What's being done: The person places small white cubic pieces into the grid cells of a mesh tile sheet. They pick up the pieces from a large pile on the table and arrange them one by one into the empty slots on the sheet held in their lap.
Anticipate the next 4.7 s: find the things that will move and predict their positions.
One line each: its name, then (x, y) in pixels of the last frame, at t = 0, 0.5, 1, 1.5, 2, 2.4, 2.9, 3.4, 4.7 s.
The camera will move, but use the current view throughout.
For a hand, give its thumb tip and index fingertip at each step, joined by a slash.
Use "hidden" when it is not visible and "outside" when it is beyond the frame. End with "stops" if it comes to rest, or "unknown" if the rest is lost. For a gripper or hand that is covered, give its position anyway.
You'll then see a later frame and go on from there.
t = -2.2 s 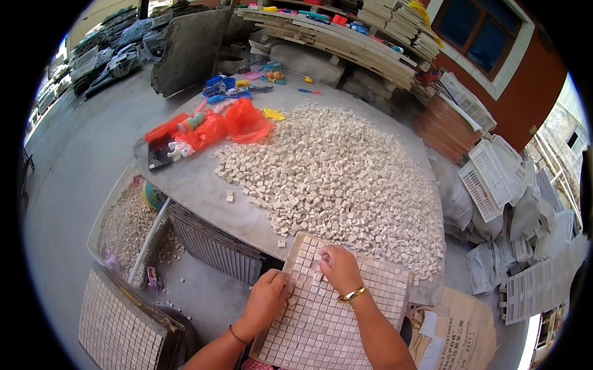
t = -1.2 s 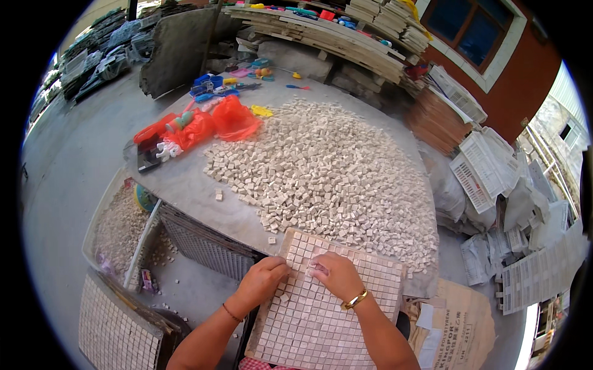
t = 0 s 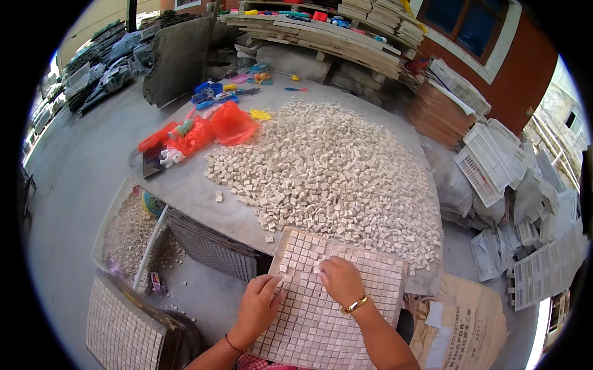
small white stone tile: (317, 270) (312, 274) (289, 275) hidden hidden hidden hidden hidden hidden
small white stone tile: hidden hidden hidden (318, 270) (317, 255) (314, 255) (311, 271) (312, 256) (295, 273)
left hand: (280, 293)/(280, 278) (278, 295)/(277, 285) (279, 282)/(280, 278) (278, 286)/(281, 282) (280, 296)/(281, 281) (280, 297)/(282, 280) (272, 289)/(272, 277) (226, 275)/(220, 265) (292, 274)/(291, 270)
right hand: (320, 276)/(322, 270) (312, 278)/(315, 270) (293, 275)/(295, 271) (319, 268)/(321, 265) (316, 258)/(318, 254) (313, 255)/(316, 254) (308, 275)/(312, 268) (313, 258)/(316, 254) (298, 277)/(298, 271)

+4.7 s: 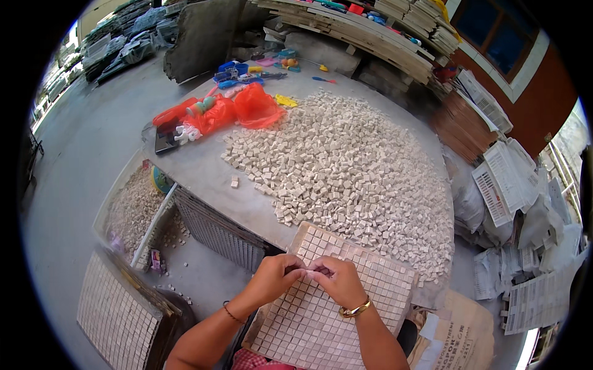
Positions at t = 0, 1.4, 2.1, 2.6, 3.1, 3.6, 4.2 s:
left hand: (303, 272)/(302, 267) outside outside outside outside outside outside
right hand: (310, 275)/(310, 270) (324, 334)/(324, 326) outside outside outside outside outside

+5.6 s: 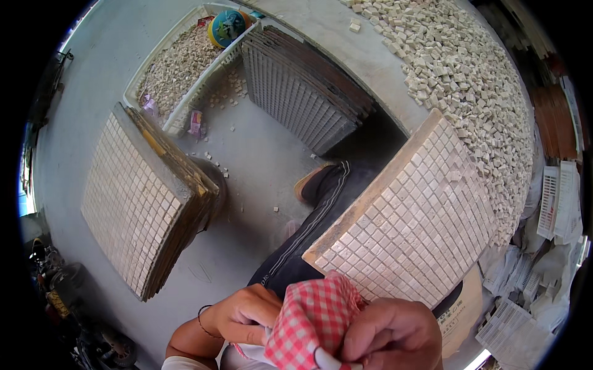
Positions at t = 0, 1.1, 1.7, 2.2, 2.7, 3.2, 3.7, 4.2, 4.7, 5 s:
left hand: (279, 349)/(290, 346) outside outside outside (266, 291)/(285, 289) (213, 242)/(203, 244) (434, 172)/(438, 162) (450, 176)/(445, 160) (460, 193)/(455, 177) (417, 151)/(417, 146)
right hand: (382, 369)/(357, 350) outside outside outside (354, 290)/(337, 251) (345, 339)/(345, 319) (348, 352)/(348, 335) outside outside (378, 347)/(374, 331)

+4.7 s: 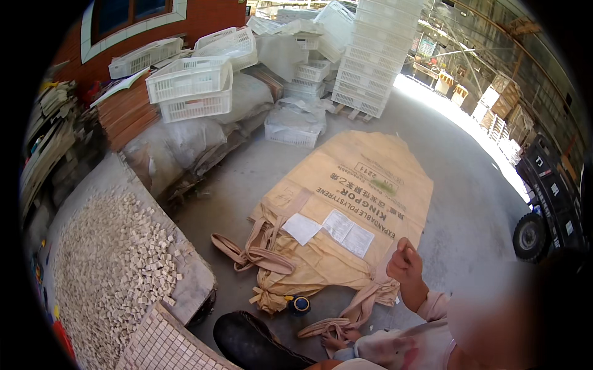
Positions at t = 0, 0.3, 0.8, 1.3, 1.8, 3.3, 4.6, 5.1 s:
right hand: (407, 255)/(394, 260) outside outside outside outside outside outside outside

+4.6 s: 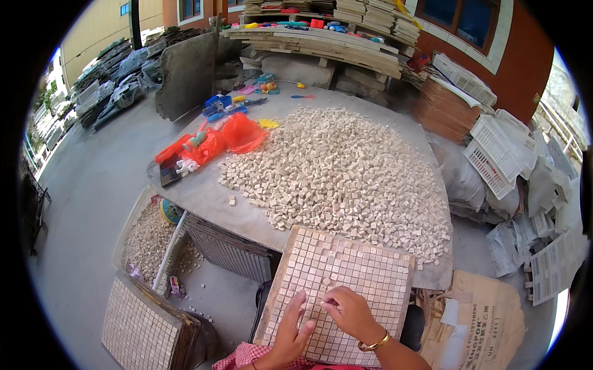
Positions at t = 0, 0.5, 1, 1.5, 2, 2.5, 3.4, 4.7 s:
left hand: (312, 319)/(305, 298) (174, 269)/(174, 263) (311, 310)/(312, 288) (331, 311)/(324, 281) (332, 312)/(324, 282) (330, 309)/(323, 278) (332, 309)/(325, 279) (316, 274)/(317, 275)
right hand: (323, 306)/(326, 300) (328, 281)/(329, 279) (326, 282)/(329, 279) (358, 228)/(358, 224) (338, 279)/(340, 277) (333, 286)/(336, 285) (334, 277)/(334, 270) (380, 305)/(375, 304)

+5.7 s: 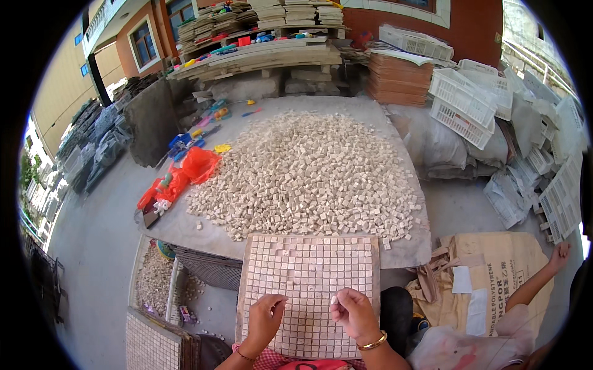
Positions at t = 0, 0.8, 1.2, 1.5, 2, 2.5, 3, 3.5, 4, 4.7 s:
small white stone tile: (334, 300) (335, 299) (332, 296) (319, 281) (290, 288) (307, 227) hidden hidden hidden hidden
small white stone tile: (290, 284) (289, 276) (285, 297) hidden hidden hidden hidden hidden hidden hidden
left hand: (284, 302)/(285, 298) (288, 279)/(290, 277) (284, 301)/(286, 296) (283, 316)/(284, 311) (286, 315)/(287, 307) (168, 294)/(175, 293) (276, 226)/(276, 222) (283, 206)/(282, 203) (274, 195)/(273, 191) (282, 187)/(284, 182)
right hand: (342, 292)/(336, 299) (342, 292)/(337, 298) (333, 296)/(331, 290) (320, 280)/(319, 276) (292, 289)/(292, 283) (308, 230)/(305, 225) (320, 195)/(319, 191) (297, 175)/(297, 174) (306, 170)/(304, 169) (306, 179)/(308, 180)

